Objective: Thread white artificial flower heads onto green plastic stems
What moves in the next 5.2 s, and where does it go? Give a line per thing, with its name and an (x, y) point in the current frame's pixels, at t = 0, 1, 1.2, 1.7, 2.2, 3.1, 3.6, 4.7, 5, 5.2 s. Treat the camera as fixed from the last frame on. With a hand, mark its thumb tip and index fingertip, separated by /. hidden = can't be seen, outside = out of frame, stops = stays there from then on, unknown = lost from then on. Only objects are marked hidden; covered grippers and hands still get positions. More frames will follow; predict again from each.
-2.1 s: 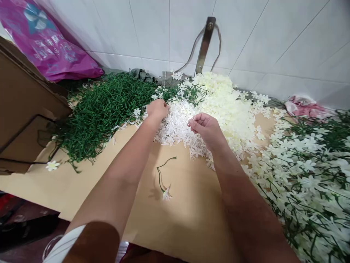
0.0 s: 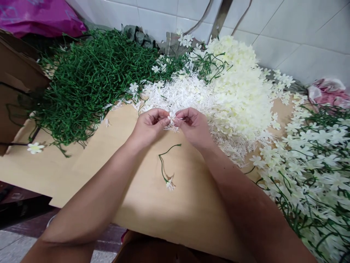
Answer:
green forked plastic stem: (161, 157) (161, 157) (161, 157) (162, 160) (160, 145) (151, 147) (149, 146) (146, 148) (145, 149) (144, 146)
white artificial flower head: (172, 117) (171, 119) (169, 121) (191, 112) (181, 120) (177, 123) (177, 123) (172, 129) (171, 129) (175, 125)
left hand: (176, 119)/(168, 117) (177, 122)/(169, 118) (176, 124)/(168, 120) (179, 144)/(175, 141) (174, 127)/(173, 123) (178, 124)/(172, 124) (179, 124)/(172, 125) (172, 130)/(169, 130) (173, 131)/(168, 130) (176, 126)/(169, 128)
right hand: (170, 119)/(177, 120) (173, 120)/(174, 124) (171, 123)/(172, 125) (186, 109)/(192, 111) (181, 119)/(184, 117) (174, 126)/(181, 122) (177, 123)/(182, 122) (168, 131)/(177, 129) (167, 131)/(176, 130) (171, 129)/(179, 126)

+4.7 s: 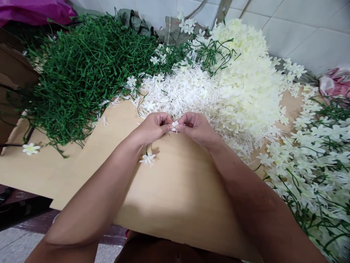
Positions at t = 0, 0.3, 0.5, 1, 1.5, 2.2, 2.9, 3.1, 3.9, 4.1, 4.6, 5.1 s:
white artificial flower head: (174, 126) (173, 127) (178, 123) (175, 125) (179, 119) (174, 124) hidden hidden hidden hidden hidden hidden
green forked plastic stem: hidden hidden hidden hidden hidden hidden hidden hidden hidden (169, 88) (146, 112) (159, 144)
left hand: (174, 128)/(171, 128) (175, 128)/(170, 127) (178, 123)/(172, 126) (181, 124)/(170, 130) (181, 117)/(171, 131) (183, 123)/(170, 132) (179, 116)/(178, 128) (183, 120)/(179, 129) (178, 113)/(178, 121) (162, 100)/(171, 103) (155, 108)/(156, 112) (177, 140)/(175, 136)
right hand: (171, 130)/(180, 127) (169, 130)/(178, 127) (173, 127)/(182, 123) (170, 128)/(179, 126) (176, 123)/(183, 120) (171, 131)/(179, 126) unknown

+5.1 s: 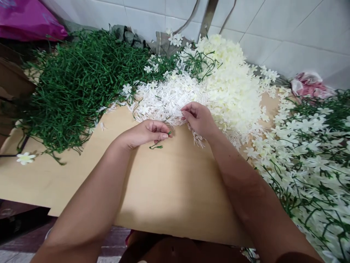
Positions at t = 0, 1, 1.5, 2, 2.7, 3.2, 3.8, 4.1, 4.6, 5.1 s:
green forked plastic stem: (156, 145) (166, 151) (166, 151) (166, 151) (166, 151) (166, 151) (173, 159) (171, 138) (167, 137) (163, 138)
white artificial flower head: hidden hidden hidden (171, 115) (174, 117) (177, 117) (189, 113) (183, 117) (180, 118) (176, 122)
left hand: (172, 140)/(170, 137) (188, 129)/(189, 129) (178, 118)/(175, 115) (170, 117)/(167, 116) (165, 103)/(160, 106) (178, 116)/(176, 118) (182, 142)/(180, 140) (175, 126)/(175, 127) (175, 121)/(173, 122) (172, 121)/(170, 123)
right hand: (182, 113)/(182, 114) (273, 65)/(283, 72) (197, 99)/(199, 102) (175, 116)/(175, 116) (177, 115)/(182, 115) (179, 118)/(183, 116) (186, 111)/(187, 110) (183, 119)/(185, 117) (179, 119)/(184, 118) (171, 125)/(180, 123)

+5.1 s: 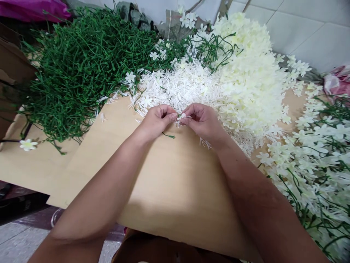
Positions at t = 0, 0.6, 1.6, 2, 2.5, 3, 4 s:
green forked plastic stem: (166, 134) (166, 139) (168, 135) (164, 139) (177, 111) (169, 132) (169, 153)
white artificial flower head: (181, 118) (180, 123) (181, 119) (180, 120) (198, 108) (195, 125) (194, 154)
left hand: (177, 117)/(174, 119) (176, 123)/(174, 125) (181, 121)/(175, 122) (180, 121)/(173, 128) (181, 106)/(178, 107) (178, 121)/(173, 124) (224, 103)/(223, 103)
right hand: (176, 121)/(186, 119) (174, 126)/(187, 124) (173, 121)/(185, 119) (174, 122)/(183, 121) (186, 111)/(197, 110) (203, 133)/(199, 129) (254, 83)/(260, 80)

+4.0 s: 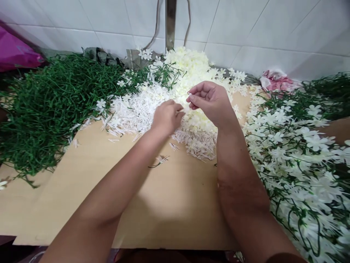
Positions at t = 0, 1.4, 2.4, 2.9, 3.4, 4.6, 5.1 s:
green forked plastic stem: (153, 166) (153, 166) (153, 166) (153, 166) (144, 167) (129, 150) (129, 151)
white artificial flower head: (164, 159) (164, 159) (164, 159) (164, 159) (164, 159) (149, 148) (148, 151)
white artificial flower head: hidden (150, 119) (146, 117) (150, 119) (153, 120) (142, 134) (144, 137)
left hand: (181, 113)/(182, 113) (153, 122)/(149, 120) (147, 117)/(142, 115) (153, 124)/(148, 124) (147, 151)/(147, 151) (146, 133)/(139, 137) (147, 136)/(139, 140)
right hand: (188, 97)/(191, 95) (156, 120)/(154, 120) (162, 112)/(160, 108) (143, 123)/(151, 120) (142, 123)/(154, 124) (136, 137)/(149, 134) (137, 141)/(149, 138)

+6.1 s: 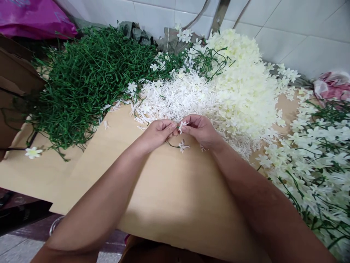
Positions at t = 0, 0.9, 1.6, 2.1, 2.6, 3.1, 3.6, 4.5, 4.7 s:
white artificial flower head: (183, 146) (178, 152) (183, 152) (184, 148) hidden hidden hidden hidden hidden
green forked plastic stem: hidden hidden hidden hidden hidden hidden (222, 72) (164, 103) (168, 108)
left hand: (185, 124)/(176, 135) (185, 123)/(175, 135) (188, 125)/(175, 137) (189, 125)/(177, 137) (188, 126)/(184, 135) (186, 128)/(184, 137) (185, 123)/(184, 124) (143, 93)/(144, 93) (137, 92)/(121, 78)
right hand: (181, 129)/(182, 127) (181, 132)/(184, 128) (176, 138)/(184, 131) (178, 136)/(185, 130) unknown

